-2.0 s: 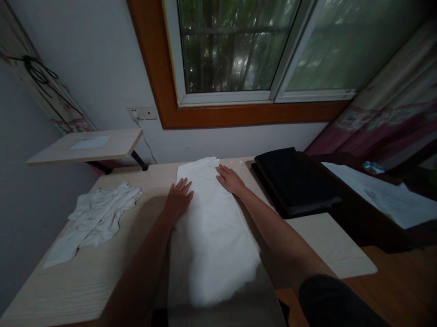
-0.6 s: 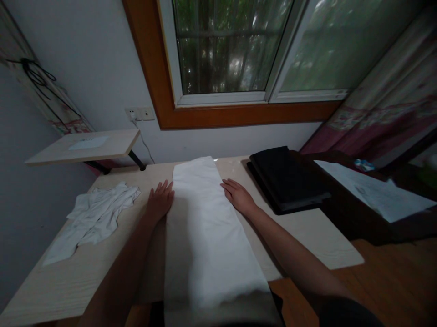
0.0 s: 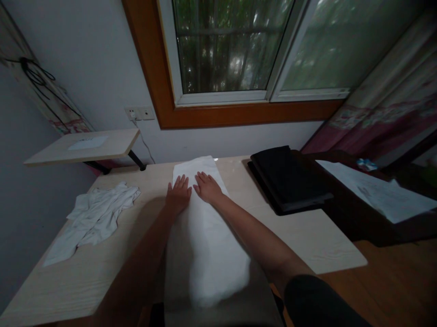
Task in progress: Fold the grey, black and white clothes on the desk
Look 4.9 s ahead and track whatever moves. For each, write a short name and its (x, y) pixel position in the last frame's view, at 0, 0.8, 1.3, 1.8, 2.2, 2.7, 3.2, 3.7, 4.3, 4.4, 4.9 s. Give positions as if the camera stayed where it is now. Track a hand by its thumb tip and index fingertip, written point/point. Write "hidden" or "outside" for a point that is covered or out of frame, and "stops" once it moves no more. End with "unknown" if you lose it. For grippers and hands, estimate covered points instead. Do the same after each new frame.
left hand: (190, 188)/(190, 178) (179, 196)/(181, 185) (182, 201)/(190, 188) (191, 186)/(195, 176) (176, 186)/(177, 176) (198, 199)/(198, 188) (178, 199)/(177, 188) (199, 213)/(198, 199) (184, 212)/(185, 198) (192, 218)/(194, 202) (182, 217)/(184, 202)
right hand: (195, 186)/(196, 176) (216, 196)/(214, 186) (217, 199)/(213, 187) (197, 184)/(198, 175) (223, 178)/(225, 170) (205, 196)/(204, 185) (217, 195)/(217, 184) (207, 216)/(204, 200) (226, 203)/(225, 189) (219, 209)/(217, 194) (225, 209)/(223, 194)

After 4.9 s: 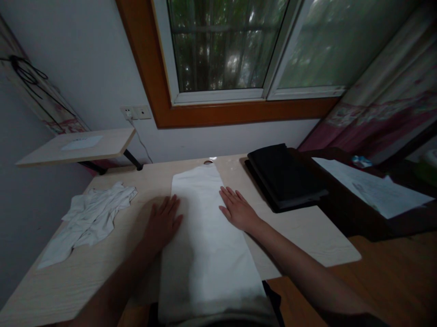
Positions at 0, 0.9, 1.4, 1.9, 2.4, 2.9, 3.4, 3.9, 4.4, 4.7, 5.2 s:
flat white garment: (203, 234) (203, 232) (205, 223) (205, 214) stops
left hand: (179, 216)/(181, 201) (171, 224)/(180, 215) (177, 200)/(182, 195) (179, 188)/(183, 185) (171, 187)/(174, 186) (178, 185)/(183, 179) (195, 188)/(196, 179) (179, 188)/(179, 177) (163, 194)/(164, 184) (167, 199)/(171, 191) (169, 201)/(173, 196)
right hand: (221, 208)/(219, 192) (229, 210)/(222, 202) (226, 193)/(222, 186) (223, 181)/(220, 176) (210, 183)/(208, 175) (219, 179)/(216, 173) (205, 185)/(201, 176) (212, 184)/(214, 175) (230, 184)/(229, 176) (228, 189)/(226, 182) (229, 195)/(225, 194)

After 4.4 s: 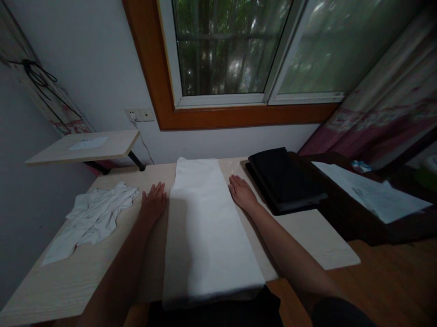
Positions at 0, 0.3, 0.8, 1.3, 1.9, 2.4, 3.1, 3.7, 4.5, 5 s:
left hand: (165, 194)/(167, 184) (169, 199)/(173, 191) (171, 202)/(175, 197) (172, 198)/(175, 190) (175, 186)/(176, 179) (194, 189)/(194, 177) (189, 204)/(191, 190) (174, 208)/(180, 198) (169, 221)/(178, 214) (169, 217)/(178, 215)
right hand: (231, 186)/(230, 178) (229, 191)/(227, 184) (230, 197)/(226, 196) (229, 193)/(225, 189) (224, 180)/(224, 179) (201, 187)/(201, 177) (217, 195)/(216, 183) (230, 196)/(228, 186) (236, 211)/(228, 206) (235, 210)/(229, 209)

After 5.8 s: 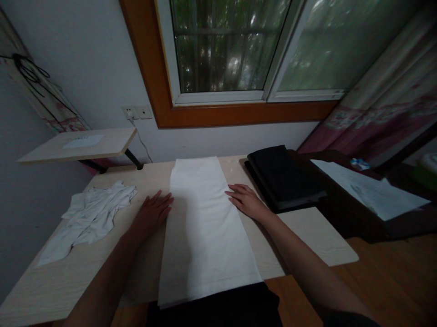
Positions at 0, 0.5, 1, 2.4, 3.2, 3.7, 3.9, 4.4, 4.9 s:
flat white garment: (202, 213) (201, 211) (200, 212) (202, 213) (199, 207) (195, 191) (198, 192) (200, 199) (202, 211)
left hand: (169, 209)/(174, 199) (182, 200)/(184, 193) (174, 210)/(178, 199) (173, 223)/(183, 217) (165, 238)/(170, 242) (159, 199)/(163, 196) (164, 193)/(160, 187) (173, 226)/(171, 201) (171, 208)/(170, 195)
right hand: (231, 199)/(225, 193) (212, 194)/(209, 184) (221, 198)/(216, 188) (234, 221)/(228, 218) (243, 220)/(238, 221) (232, 186)/(231, 189) (228, 185)/(227, 182) (232, 225)/(227, 224) (233, 201)/(227, 194)

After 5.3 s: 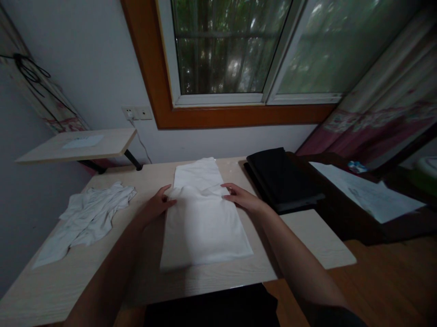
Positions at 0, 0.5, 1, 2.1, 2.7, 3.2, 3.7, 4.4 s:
flat white garment: (201, 213) (202, 226) (200, 226) (199, 240) (197, 216) (198, 218) (198, 212) (198, 213)
left hand: (176, 201)/(171, 187) (172, 208)/(172, 193) (168, 197)/(165, 186) (169, 209)/(171, 196) (164, 174)/(160, 167) (171, 181)/(165, 172) (168, 176)/(165, 166) (188, 186)/(188, 176)
right hand: (224, 198)/(222, 187) (229, 211)/(221, 200) (227, 195)/(224, 193) (226, 206)/(226, 207) (224, 169)/(224, 169) (222, 179)/(221, 171) (224, 172)/(224, 163) (202, 183)/(204, 173)

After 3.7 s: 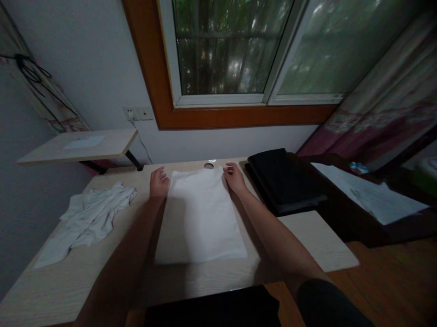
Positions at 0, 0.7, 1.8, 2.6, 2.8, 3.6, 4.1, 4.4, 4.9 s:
flat white garment: (199, 213) (199, 214) (199, 214) (199, 214) (199, 214) (199, 214) (196, 208) (194, 200) (194, 196)
left hand: (169, 177)/(166, 167) (189, 187)/(189, 176) (166, 198)/(166, 189) (171, 203)/(172, 191) (171, 204)/(172, 192) (176, 208)/(181, 204) (175, 204)/(178, 200) (174, 199)/(176, 192) (191, 207)/(194, 197)
right hand: (225, 173)/(226, 164) (203, 184)/(205, 174) (229, 190)/(227, 184) (228, 197)/(225, 190) (228, 197)/(225, 190) (226, 202)/(223, 199) (224, 199)/(218, 193) (220, 192)/(214, 187) (200, 202)/(197, 189)

